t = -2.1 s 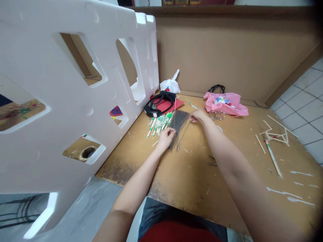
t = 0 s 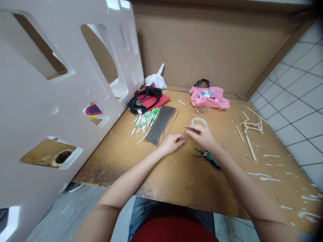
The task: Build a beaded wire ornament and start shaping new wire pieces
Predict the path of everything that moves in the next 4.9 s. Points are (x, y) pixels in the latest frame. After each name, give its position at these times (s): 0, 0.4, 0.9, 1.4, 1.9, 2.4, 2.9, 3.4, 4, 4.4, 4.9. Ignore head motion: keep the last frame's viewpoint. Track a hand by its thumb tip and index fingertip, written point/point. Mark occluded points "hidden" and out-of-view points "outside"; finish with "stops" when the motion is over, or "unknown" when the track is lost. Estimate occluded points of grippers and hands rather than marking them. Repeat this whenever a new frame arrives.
teal-handled pliers: (208, 157) (208, 157) (208, 157) (208, 157) (208, 157) (211, 156) (218, 140) (209, 137) stops
small bunch of thin wire pieces: (186, 134) (189, 141) (190, 134) (191, 134) (190, 133) (188, 137) (188, 139) (191, 142) (191, 144) (183, 156) (181, 157)
thin metal wire: (188, 129) (190, 138) (190, 134) (191, 134) (190, 133) (188, 137) (188, 139) (191, 142) (191, 144) hidden hidden
left hand: (185, 142)/(184, 143) (187, 150)/(187, 152) (190, 125)/(192, 125) (196, 125)/(198, 124) (195, 124)/(194, 124) (196, 127)/(194, 127) (197, 128)/(195, 129) (201, 134)/(199, 135) stops
right hand: (187, 132)/(184, 129) (189, 141)/(186, 141) (189, 147)/(185, 147) (189, 150)/(185, 151) (197, 151)/(193, 144) (218, 165)/(209, 151) (223, 150)/(212, 143) (215, 147)/(204, 143) (214, 148)/(208, 147) (214, 147)/(207, 146) (213, 147)/(205, 146)

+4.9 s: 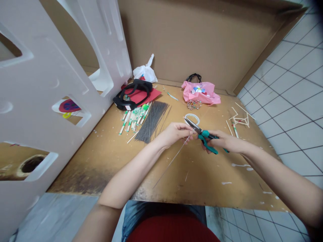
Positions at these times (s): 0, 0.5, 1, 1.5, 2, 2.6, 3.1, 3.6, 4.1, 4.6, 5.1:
teal-handled pliers: (204, 136) (204, 135) (202, 138) (205, 132) (216, 140) (219, 139) stops
small bunch of thin wire pieces: (176, 156) (175, 156) (176, 156) (174, 149) (172, 130) (176, 136) (178, 144) (204, 140) (214, 150) (211, 154) (210, 148)
left hand: (195, 133)/(195, 133) (195, 134)/(195, 134) (194, 137)/(194, 137) (190, 131)/(189, 131) (178, 115)/(176, 114) (182, 122)/(179, 121) (184, 127)/(181, 126) (204, 124)/(201, 126) (192, 142)/(194, 142) (174, 134)/(175, 135) (181, 137)/(179, 134)
right hand: (207, 144)/(200, 143) (207, 145)/(204, 144) (205, 147)/(202, 145) (206, 140)/(204, 138) (220, 147)/(214, 147) (216, 140)/(220, 137) (218, 139)/(218, 135) (205, 146)/(198, 144) (211, 144)/(205, 143) stops

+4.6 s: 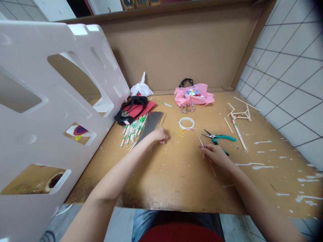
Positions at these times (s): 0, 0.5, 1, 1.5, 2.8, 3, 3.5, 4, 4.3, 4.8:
small bunch of thin wire pieces: (207, 155) (205, 149) (206, 154) (175, 142) (172, 149) stops
short cut wire piece: (205, 143) (205, 143) (205, 143) (205, 143) (205, 143) (205, 143) (205, 143) (181, 146) (176, 146) (173, 149)
left hand: (168, 139)/(167, 141) (176, 142)/(172, 139) (175, 140)/(175, 139) (175, 146)/(175, 145) (172, 147)/(172, 148) (171, 145)/(171, 146) (173, 145)/(172, 146) (173, 145)/(172, 146) (172, 144)/(171, 145) (174, 145)/(173, 147)
right hand: (202, 148)/(199, 148) (203, 146)/(200, 146) (202, 149)/(200, 151) (177, 140)/(176, 139) (169, 152)/(170, 154) (176, 147)/(176, 150) (206, 144)/(205, 144) (186, 154)/(183, 152) (176, 152)/(176, 153) (174, 154)/(175, 156)

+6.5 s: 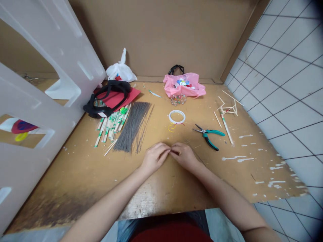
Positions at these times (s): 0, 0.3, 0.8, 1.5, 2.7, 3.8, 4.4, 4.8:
small bunch of thin wire pieces: (171, 150) (170, 149) (164, 142) (160, 142) (172, 163) (170, 156) (171, 154) (170, 153)
left hand: (169, 152)/(171, 151) (168, 151)/(170, 151) (163, 146)/(163, 147) (162, 143)/(160, 144) (176, 167)/(171, 164) (171, 157)/(168, 157) stops
right hand: (171, 151)/(168, 153) (185, 138)/(180, 138) (196, 125)/(194, 125) (188, 119)/(188, 118) (177, 148)/(178, 146) (177, 146)/(178, 146) (172, 152)/(171, 151) (171, 152)/(169, 151)

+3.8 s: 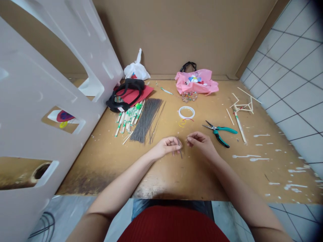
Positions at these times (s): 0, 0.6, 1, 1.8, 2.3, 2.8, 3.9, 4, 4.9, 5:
left hand: (182, 148)/(178, 148) (184, 148)/(180, 149) (182, 147)/(179, 150) (183, 147)/(182, 149) (183, 148)/(180, 148) (184, 150)/(184, 150) (181, 147)/(179, 150) (181, 147)/(179, 150) (184, 152)/(185, 152) (184, 153)/(186, 153)
right hand: (188, 139)/(188, 139) (182, 144)/(182, 144) (181, 145)/(180, 144) (182, 142)/(182, 142) (183, 141)/(183, 141) (185, 142)/(183, 140) (181, 145)/(179, 145) (181, 144)/(180, 145) (185, 146)/(182, 143) (185, 146)/(182, 143)

